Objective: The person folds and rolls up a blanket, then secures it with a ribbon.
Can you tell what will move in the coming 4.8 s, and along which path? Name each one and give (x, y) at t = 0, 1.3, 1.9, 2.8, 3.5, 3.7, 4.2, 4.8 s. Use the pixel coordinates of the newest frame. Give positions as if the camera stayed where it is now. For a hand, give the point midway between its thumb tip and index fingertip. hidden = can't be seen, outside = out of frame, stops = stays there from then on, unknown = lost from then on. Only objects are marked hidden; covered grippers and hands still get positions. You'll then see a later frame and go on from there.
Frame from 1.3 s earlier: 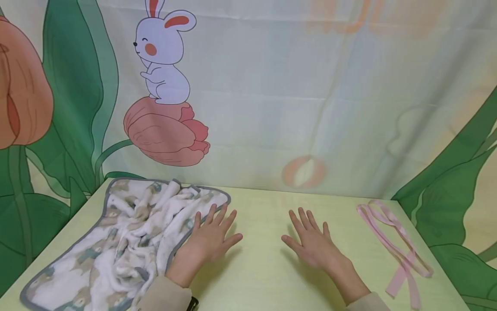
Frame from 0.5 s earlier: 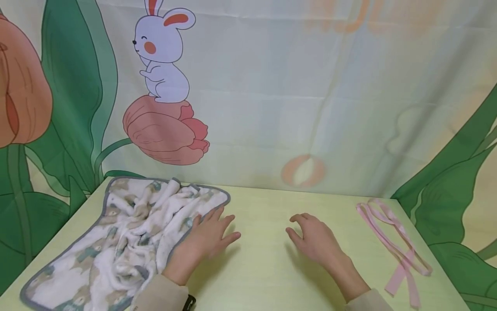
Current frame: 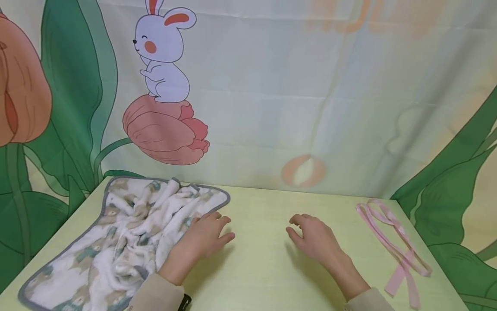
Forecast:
white bear-print blanket with gray trim: (130, 241) (130, 241) (129, 241) (133, 242) (145, 243) (149, 243) (156, 244) (167, 245)
left hand: (228, 219) (179, 211) (172, 217) (182, 222) (198, 225) (203, 226) (214, 227) (229, 229)

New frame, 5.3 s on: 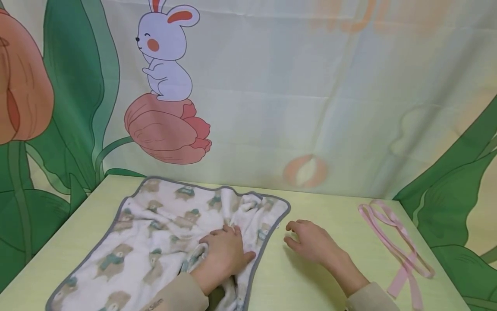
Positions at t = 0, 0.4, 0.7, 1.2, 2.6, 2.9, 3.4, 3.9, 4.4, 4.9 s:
white bear-print blanket with gray trim: (183, 244) (186, 244) (186, 245) (188, 246) (206, 245) (211, 245) (221, 246) (231, 246) (238, 247) (240, 247)
left hand: (241, 230) (238, 225) (224, 216) (192, 213) (192, 215) (193, 214) (197, 215) (200, 216) (199, 212) (185, 204)
right hand: (277, 226) (263, 224) (254, 221) (251, 218) (277, 227) (284, 228) (297, 230) (313, 231) (326, 229) (308, 211)

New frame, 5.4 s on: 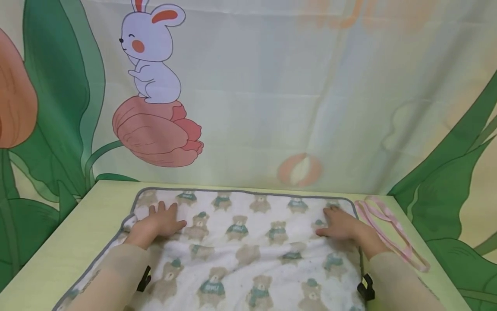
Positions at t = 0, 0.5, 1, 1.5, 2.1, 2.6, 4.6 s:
left hand: (182, 206) (183, 205) (183, 203) (183, 204) (180, 209) (169, 224) (126, 270)
right hand: (306, 213) (313, 211) (314, 210) (315, 210) (317, 216) (319, 241) (337, 283)

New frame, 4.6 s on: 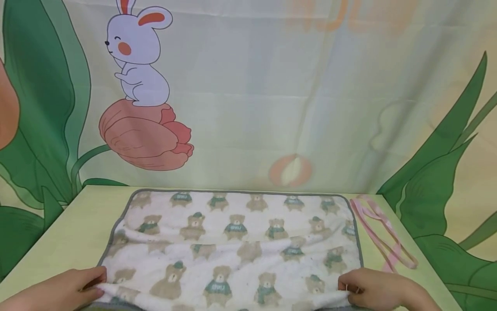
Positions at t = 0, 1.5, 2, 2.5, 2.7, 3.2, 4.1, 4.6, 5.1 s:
left hand: (116, 276) (104, 276) unknown
right hand: (328, 281) (354, 261) (361, 265) (362, 254) (364, 249) (363, 225) (347, 212) (345, 206) (346, 200)

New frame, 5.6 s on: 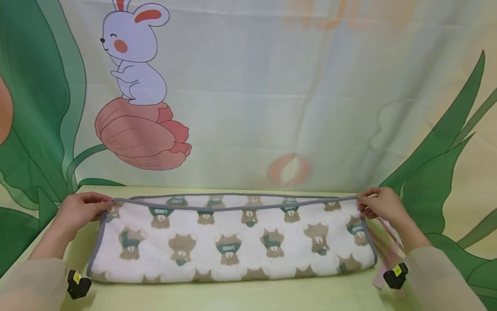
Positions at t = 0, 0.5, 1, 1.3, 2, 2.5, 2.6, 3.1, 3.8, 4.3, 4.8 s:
white bear-print blanket with gray trim: (234, 238) (234, 235) (236, 230) stops
left hand: (123, 195) (124, 190) (125, 185) (127, 185) (130, 188) (152, 194) (160, 197) (195, 221) (201, 228) (204, 228) unknown
right hand: (340, 193) (338, 191) (339, 185) (337, 183) (329, 191) (315, 198) (309, 200) (280, 218) (272, 226) (271, 227) unknown

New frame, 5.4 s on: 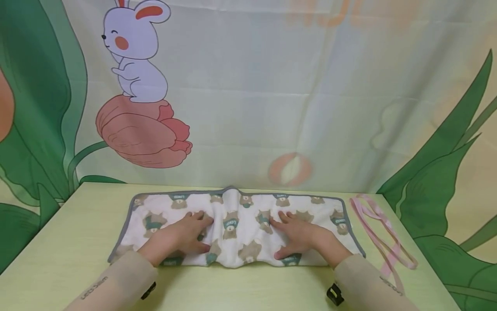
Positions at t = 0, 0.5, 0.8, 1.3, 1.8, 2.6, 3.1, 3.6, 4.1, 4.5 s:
left hand: (211, 225) (221, 217) (224, 224) (230, 226) (235, 228) (235, 229) (242, 239) (239, 242) stops
right hand: (264, 227) (265, 227) (263, 227) (258, 228) (252, 228) (251, 227) (253, 221) (251, 199) (241, 204) (247, 207)

